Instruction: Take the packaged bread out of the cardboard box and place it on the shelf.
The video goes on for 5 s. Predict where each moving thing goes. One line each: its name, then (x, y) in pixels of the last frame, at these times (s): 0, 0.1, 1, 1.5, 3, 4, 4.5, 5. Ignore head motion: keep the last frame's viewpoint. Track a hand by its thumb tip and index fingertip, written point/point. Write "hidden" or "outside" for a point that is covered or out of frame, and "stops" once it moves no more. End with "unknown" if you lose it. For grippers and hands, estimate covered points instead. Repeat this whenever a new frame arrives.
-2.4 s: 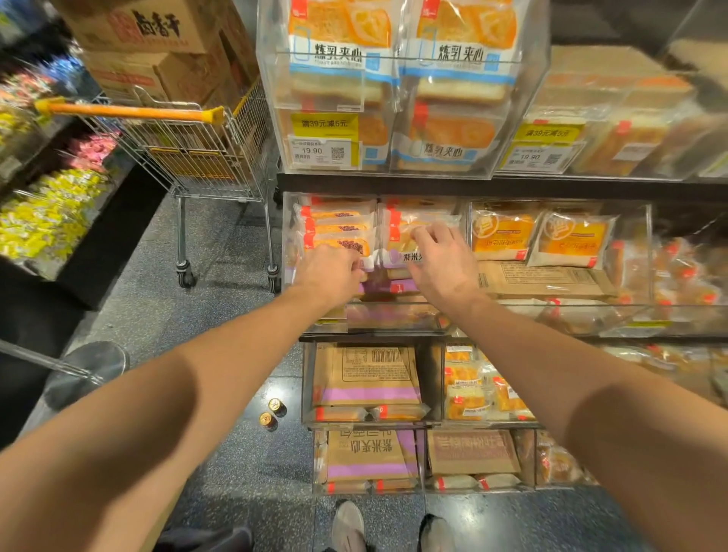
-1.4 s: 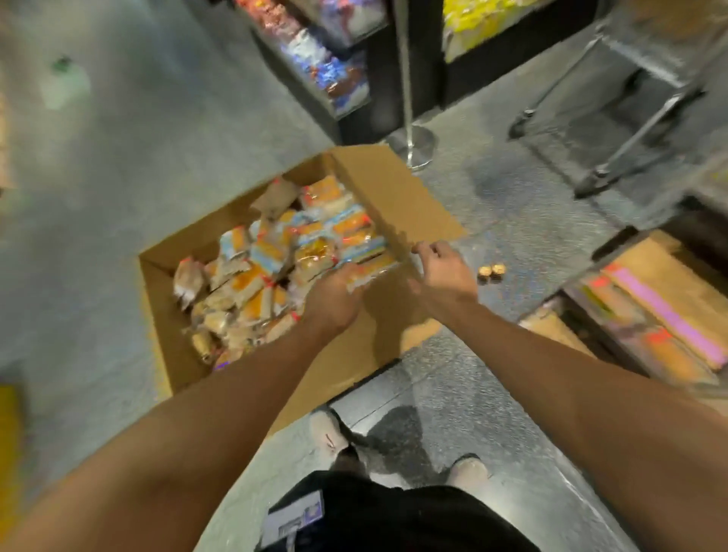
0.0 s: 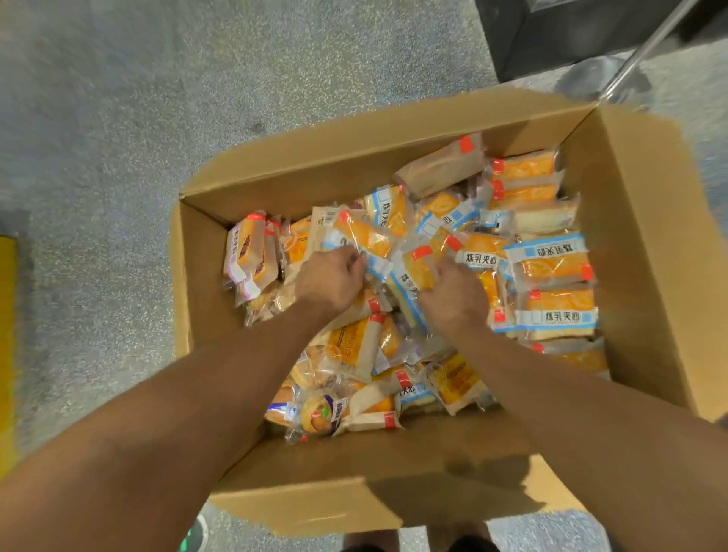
blue-label bread pack: (358, 239) (373, 260) (418, 310) hidden hidden hidden hidden hidden
blue-label bread pack: (416, 279) (422, 289) (491, 328) hidden hidden hidden hidden hidden
left hand: (361, 257)/(356, 258) (362, 255)/(360, 243) (410, 298)/(400, 296) unknown
right hand: (427, 293)/(437, 273) (433, 294)/(447, 270) (507, 323)/(513, 302) unknown

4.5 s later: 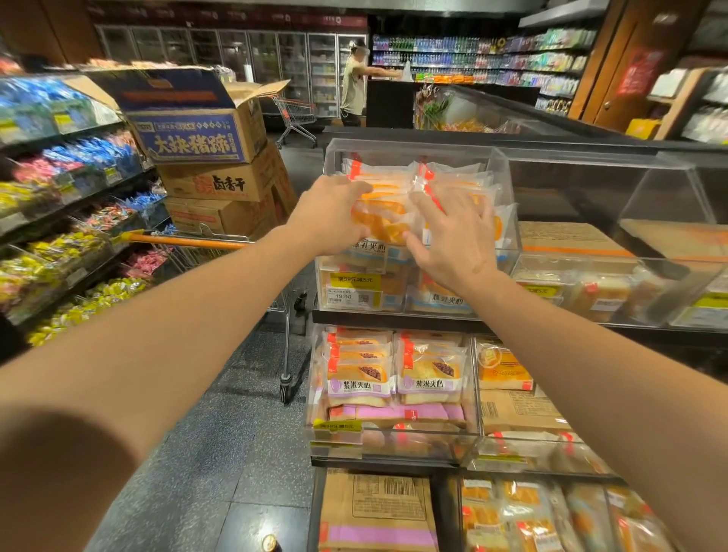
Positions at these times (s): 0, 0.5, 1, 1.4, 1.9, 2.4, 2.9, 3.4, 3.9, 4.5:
blue-label bread pack: (441, 222) (463, 230) stops
blue-label bread pack: outside outside outside outside outside outside outside outside outside (145, 547)
blue-label bread pack: outside outside outside outside outside outside outside outside outside (263, 480)
left hand: (369, 230)/(369, 191) (366, 246)/(367, 217) outside outside outside outside outside outside outside (94, 548)/(92, 529)
right hand: (410, 229)/(417, 199) (408, 255)/(420, 212) outside/(273, 530) outside outside outside outside outside outside (322, 533)/(306, 503)

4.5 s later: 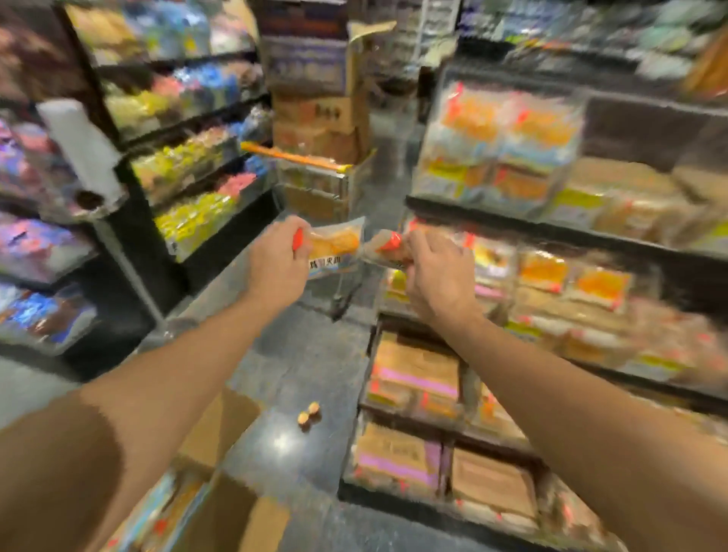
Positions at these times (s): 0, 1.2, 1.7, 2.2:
blue-label bread pack: (333, 248) (485, 105) (483, 94) (470, 89)
blue-label bread pack: (384, 247) (512, 116) (519, 104) (530, 102)
left hand: (306, 247)/(307, 238) (486, 90)/(463, 98) (483, 104)/(472, 100) (490, 105)/(474, 101)
right hand: (417, 272)/(412, 252) (526, 103)/(526, 115) (510, 109)/(516, 111) (512, 106)/(514, 116)

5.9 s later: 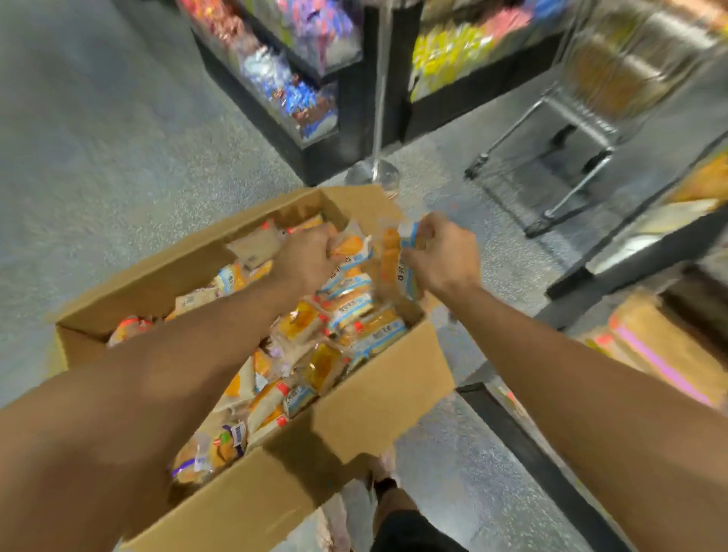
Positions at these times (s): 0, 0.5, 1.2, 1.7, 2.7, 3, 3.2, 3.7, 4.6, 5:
blue-label bread pack: (349, 253) outside outside outside outside outside stops
blue-label bread pack: (398, 259) outside outside outside outside outside stops
left hand: (344, 258)/(328, 252) outside outside outside outside outside outside (680, 313)/(651, 268) (268, 376)/(261, 360) (308, 376)/(301, 367)
right hand: (402, 243)/(418, 236) outside unknown

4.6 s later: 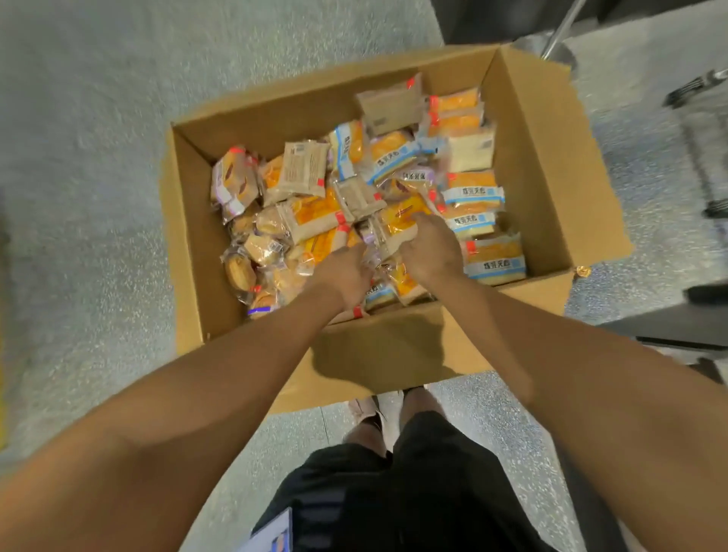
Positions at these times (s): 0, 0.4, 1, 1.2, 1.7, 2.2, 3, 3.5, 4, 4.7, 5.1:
orange-label toast pack: (404, 279) (415, 272) (425, 271) (426, 259) (607, 269) outside hidden outside outside outside outside
orange-label toast pack: (404, 217) (407, 216) (435, 203) (460, 184) outside outside hidden outside outside outside outside
left hand: (369, 266)/(364, 244) (400, 279)/(395, 265) (411, 279)/(403, 275) (412, 263)/(409, 250) (583, 246)/(580, 240) outside unknown
right hand: (405, 243)/(414, 216) (411, 226)/(429, 208) (434, 218)/(458, 197) (458, 201)/(479, 182) outside unknown

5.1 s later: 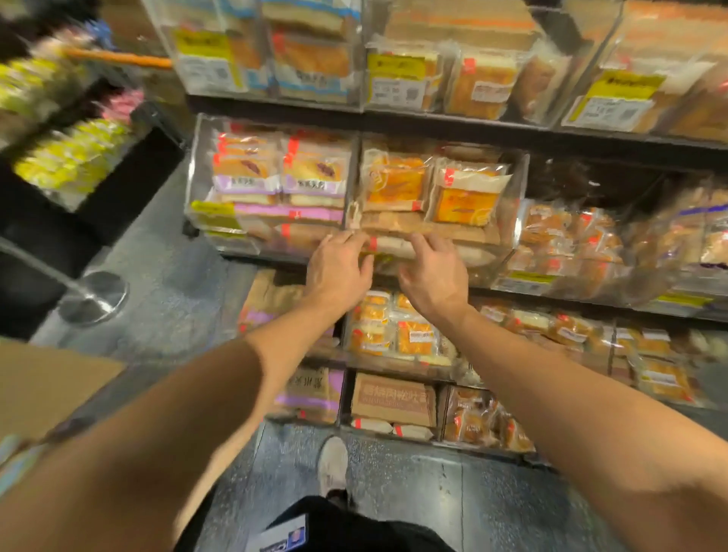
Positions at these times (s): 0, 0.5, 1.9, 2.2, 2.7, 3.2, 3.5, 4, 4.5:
orange-label toast pack: hidden hidden outside outside outside outside outside (314, 341) (431, 177)
orange-label toast pack: hidden hidden outside outside outside outside outside (390, 363) (479, 186)
left hand: (367, 258)/(365, 247) (143, 497)/(126, 472) outside outside outside outside outside (305, 325)/(298, 294) (416, 161)/(421, 142)
right hand: (403, 266)/(409, 243) (185, 469)/(181, 429) outside outside outside outside (4, 493)/(21, 463) (419, 370)/(423, 350) (508, 203)/(501, 180)

